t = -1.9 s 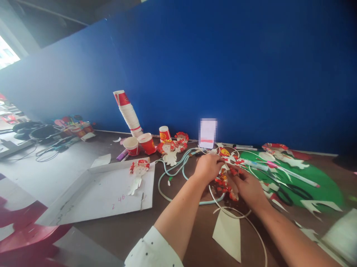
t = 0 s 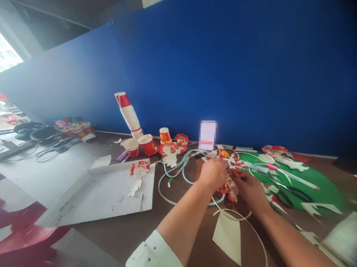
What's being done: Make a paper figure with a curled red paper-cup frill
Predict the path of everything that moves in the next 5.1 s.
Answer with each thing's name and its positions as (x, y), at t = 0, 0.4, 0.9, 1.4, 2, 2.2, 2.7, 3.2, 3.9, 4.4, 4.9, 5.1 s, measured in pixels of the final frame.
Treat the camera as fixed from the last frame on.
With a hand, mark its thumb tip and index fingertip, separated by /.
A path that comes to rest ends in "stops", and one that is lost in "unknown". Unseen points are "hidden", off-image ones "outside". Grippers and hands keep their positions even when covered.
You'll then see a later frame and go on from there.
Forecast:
paper figure with red paper-cup frill: (230, 185) (230, 186) (230, 186) (230, 185) (230, 185) (234, 178) (237, 170) (236, 166) (237, 167) (236, 168) stops
left hand: (227, 169)/(227, 170) (227, 169)/(227, 170) (227, 168)/(227, 166) (226, 169)/(225, 169) (225, 169)/(227, 170) (235, 168)/(225, 157) (242, 184)/(229, 160) (233, 172)/(225, 155) (234, 169)/(233, 162) (230, 172)/(235, 159) (233, 167)/(234, 165) (230, 167)/(230, 164)
right hand: (232, 173)/(229, 171) (231, 174)/(229, 171) (231, 173)/(229, 167) (229, 172)/(230, 165) (229, 174)/(227, 170) (235, 170)/(235, 164) (240, 167)/(240, 161) unknown

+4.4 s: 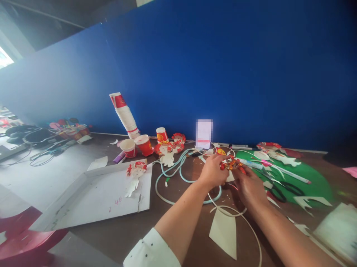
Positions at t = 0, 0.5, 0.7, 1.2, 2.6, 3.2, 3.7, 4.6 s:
paper figure with red paper-cup frill: (231, 165) (233, 167) (233, 167) (235, 168) (230, 178) (231, 178) (229, 179) (228, 181)
left hand: (226, 169)/(230, 157) (228, 164)/(229, 163) (225, 164)/(225, 162) (230, 166)/(232, 163) (226, 161)/(228, 160) (226, 163)/(227, 161) (226, 162)/(225, 162) (224, 163)/(222, 165)

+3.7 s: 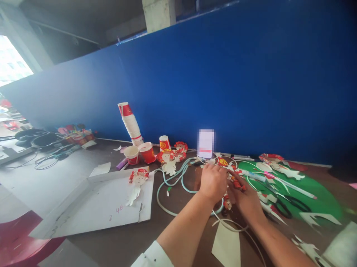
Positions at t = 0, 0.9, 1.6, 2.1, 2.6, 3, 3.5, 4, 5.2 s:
right hand: (230, 182)/(229, 172) (230, 183)/(226, 179) (230, 182)/(227, 177) (230, 182)/(227, 177) (229, 182)/(227, 178) (229, 182)/(225, 180) stops

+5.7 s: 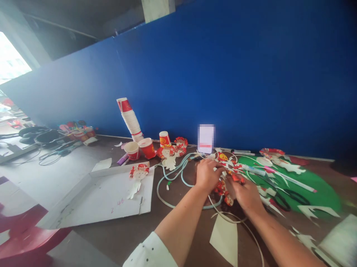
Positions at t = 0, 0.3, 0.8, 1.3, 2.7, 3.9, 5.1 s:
left hand: (225, 168)/(223, 167) (225, 168)/(225, 168) (227, 169)/(225, 170) (227, 170)/(225, 171) (227, 170)/(226, 170) (223, 171)/(225, 171) (223, 173)/(223, 175)

